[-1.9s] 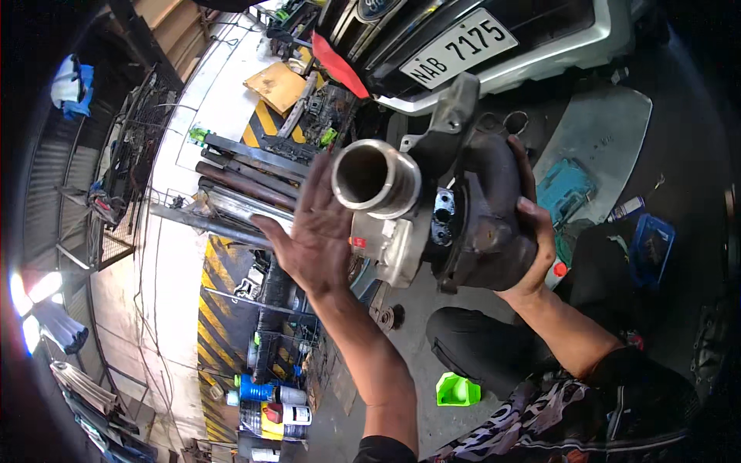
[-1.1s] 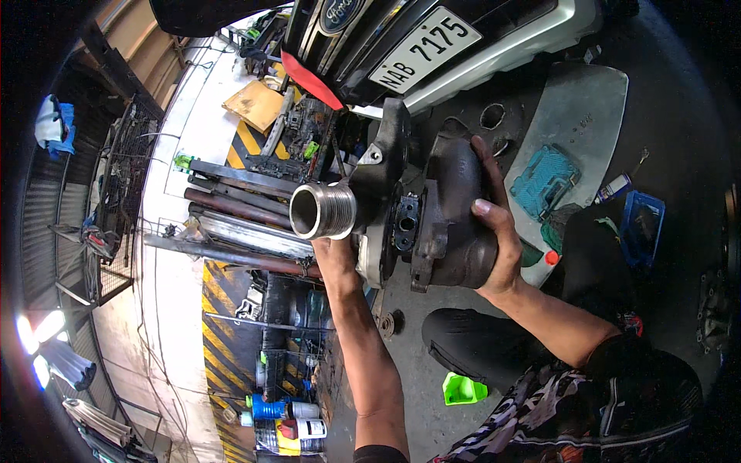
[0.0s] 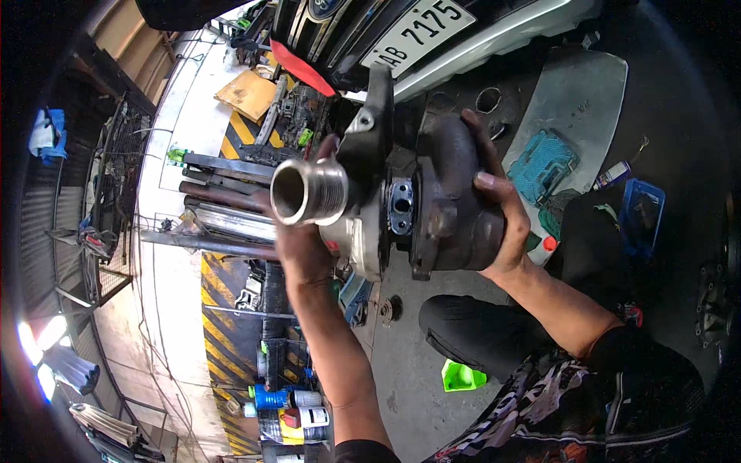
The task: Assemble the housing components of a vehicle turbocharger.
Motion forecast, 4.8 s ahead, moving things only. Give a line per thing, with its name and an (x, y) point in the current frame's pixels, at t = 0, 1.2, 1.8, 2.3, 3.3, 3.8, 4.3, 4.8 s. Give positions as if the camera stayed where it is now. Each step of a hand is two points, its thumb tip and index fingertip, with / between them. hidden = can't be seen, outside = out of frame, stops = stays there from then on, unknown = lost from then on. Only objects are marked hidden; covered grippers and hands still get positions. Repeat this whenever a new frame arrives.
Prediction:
turbocharger assembly: (399, 194) (405, 199) (427, 215) (442, 184) (459, 169) (465, 166) (459, 171) (453, 178)
left hand: (307, 185)/(315, 155) (343, 202)/(342, 180) (386, 220)/(400, 196) (352, 168)/(385, 159) (382, 138)/(406, 117) (394, 137)/(411, 129) (390, 140)/(407, 112) (375, 152)/(392, 121)
right hand: (491, 179)/(462, 119) (474, 182)/(453, 123) (465, 192)/(441, 142) (513, 143)/(466, 129) (516, 145)/(470, 142) (510, 143)/(460, 145) (507, 163)/(462, 159) (500, 153)/(454, 148)

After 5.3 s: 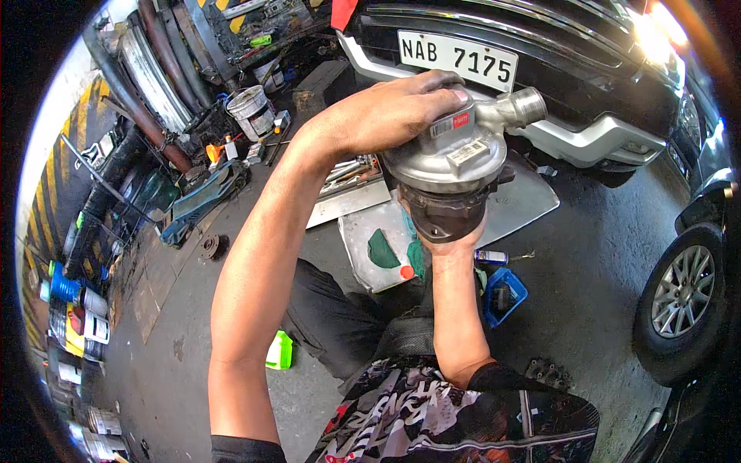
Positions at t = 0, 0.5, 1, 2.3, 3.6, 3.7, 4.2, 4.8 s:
turbocharger assembly: (447, 166) (453, 164) (458, 162) (449, 162) (461, 165) (465, 162) (435, 155) (407, 176)
left hand: (463, 101)/(454, 85) (476, 115)/(455, 84) (482, 114)/(464, 83) (435, 91)/(456, 75) (401, 108)/(416, 100) (386, 141)/(416, 135) (358, 194)/(385, 169) (364, 197)/(358, 176)
right hand: (482, 176)/(449, 146) (487, 177)/(450, 148) (491, 179)/(452, 148) (519, 195)/(507, 146) (520, 196)/(498, 153) (521, 202)/(506, 156) (511, 200)/(532, 154) (472, 164)/(445, 151)

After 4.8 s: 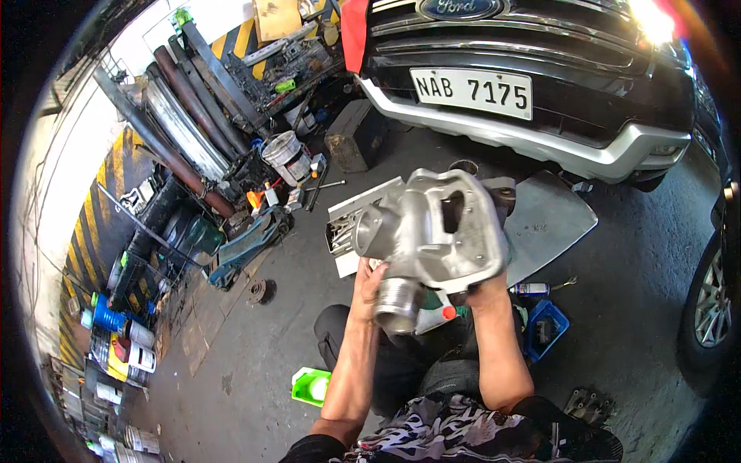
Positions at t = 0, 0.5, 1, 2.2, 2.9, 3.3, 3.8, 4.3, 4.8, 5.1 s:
turbocharger assembly: (431, 237) (436, 254) (413, 256) (393, 259) (383, 251) (365, 258) (371, 260) (372, 259) (377, 255) (392, 246)
left hand: (390, 263)/(386, 238) (362, 253)/(380, 223) (346, 244)/(387, 240) (342, 276)/(373, 228) (362, 237)/(389, 227) (351, 241)/(385, 228) (357, 244)/(391, 231) (362, 247)/(395, 235) (354, 247)/(383, 232) (381, 253)/(392, 237)
right hand: (493, 217)/(467, 206) (491, 224)/(466, 202) (499, 232)/(478, 184) (469, 224)/(442, 214) (436, 258)/(439, 227) (404, 291)/(423, 249) (416, 280)/(428, 241) (377, 289)/(403, 247) (422, 258)/(425, 225) (476, 226)/(449, 215)

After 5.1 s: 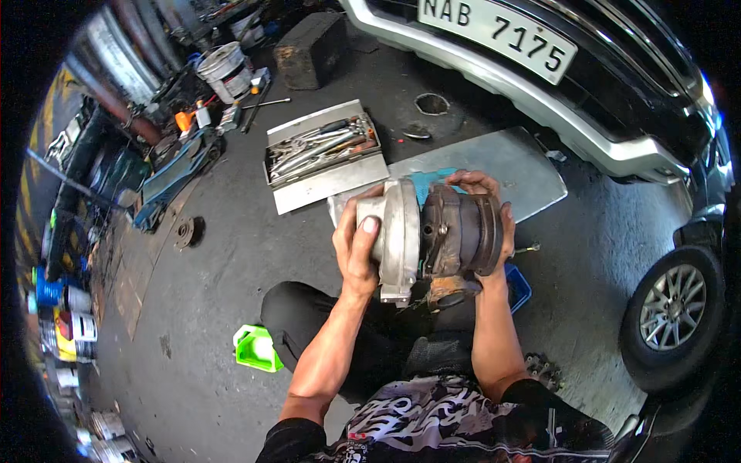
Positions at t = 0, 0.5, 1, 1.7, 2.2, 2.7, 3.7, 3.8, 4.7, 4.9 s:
turbocharger assembly: (426, 237) (435, 242) (446, 246) (393, 253) (394, 248) (387, 248) (393, 240) stops
green rag: hidden hidden hidden (374, 224) (374, 224) hidden hidden (424, 251) (430, 220) (392, 174)
left hand: (371, 221)/(379, 191) (407, 250)/(389, 203) (398, 246)/(388, 202) (362, 231)/(371, 236) (371, 222)/(378, 228) (373, 216)/(380, 223) (401, 227)/(374, 211) (393, 207)/(371, 196) (358, 246)/(341, 227) (351, 188)/(350, 175)
right hand: (514, 207)/(469, 176) (526, 209)/(470, 178) (520, 214)/(471, 187) (416, 224)/(403, 232) (422, 228)/(408, 231) (424, 235)/(418, 238) (423, 234)/(421, 239) (437, 221)/(436, 224) (446, 223)/(446, 211) (418, 190)/(412, 175)

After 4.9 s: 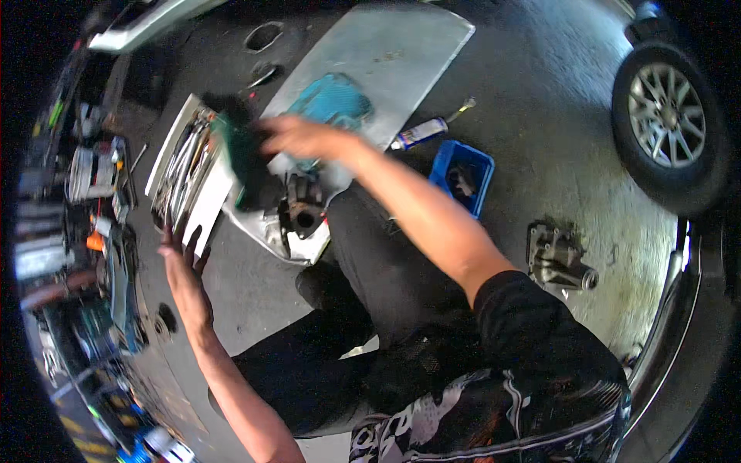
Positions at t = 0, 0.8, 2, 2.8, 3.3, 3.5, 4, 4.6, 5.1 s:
green rag: (240, 150) (137, 260) (176, 292) (179, 295) (183, 291) (182, 283) (292, 266) (283, 253) (279, 260)
small metal linkage piece: hidden hidden hidden hidden hidden hidden (289, 170) (263, 193) (255, 196)
left hand: (164, 247)/(172, 217) (117, 250)/(129, 240) (168, 267)/(170, 266) (178, 270)/(179, 267) (177, 264)/(179, 262) (177, 253)/(178, 250) (297, 218)/(291, 199) (272, 202)/(275, 198) (268, 200)/(270, 200)
right hand: (260, 154)/(249, 140) (358, 135)/(346, 126) (454, 182)/(465, 164) (469, 171)/(471, 170) (460, 167)/(463, 167) (458, 170)/(464, 164) (297, 200)/(302, 190) (448, 180)/(454, 163) (465, 179)/(478, 161)

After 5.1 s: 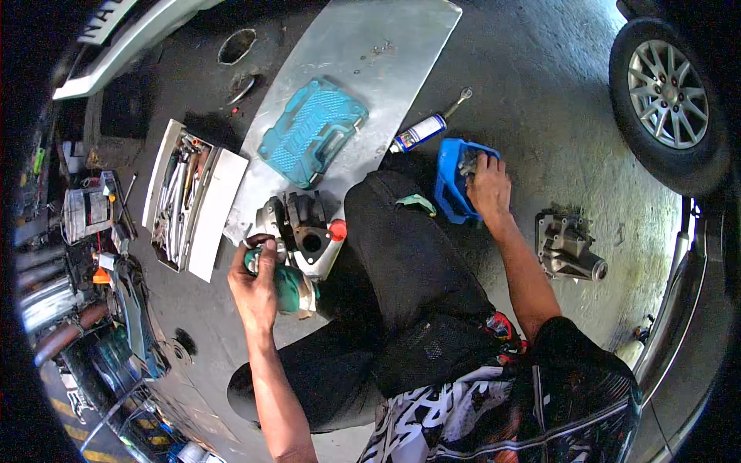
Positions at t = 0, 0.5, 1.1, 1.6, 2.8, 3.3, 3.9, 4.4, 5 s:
green rag: (292, 289) (304, 286) (238, 323) (194, 365) (187, 361) (188, 358) (194, 362) (192, 362) (199, 360)
blue plastic parts bin: (463, 179) (463, 179) (464, 180) (411, 105) (238, 224) stops
grey and black turbo actuator: (469, 166) (282, 204) (185, 261) (140, 342) (146, 337) (150, 327) stops
bunch of small bolts: (380, 50) (380, 50) (380, 50) (380, 50) (380, 50) (380, 50) hidden hidden (400, 77)
left hand: (271, 243)/(273, 240) (287, 244)/(274, 226) (158, 290)/(183, 256) (133, 360)/(141, 340) (136, 353)/(147, 334) (140, 340)/(139, 334) (146, 340)/(135, 339) (147, 343)/(138, 340) (142, 341)/(138, 334)
right hand: (469, 179)/(482, 159) (289, 217)/(306, 192) (479, 181)/(500, 175) (444, 120)/(454, 117) (268, 165)/(270, 156) (389, 45)/(397, 37) (355, 66)/(359, 57) (353, 71)/(359, 65) (396, 61)/(400, 68)

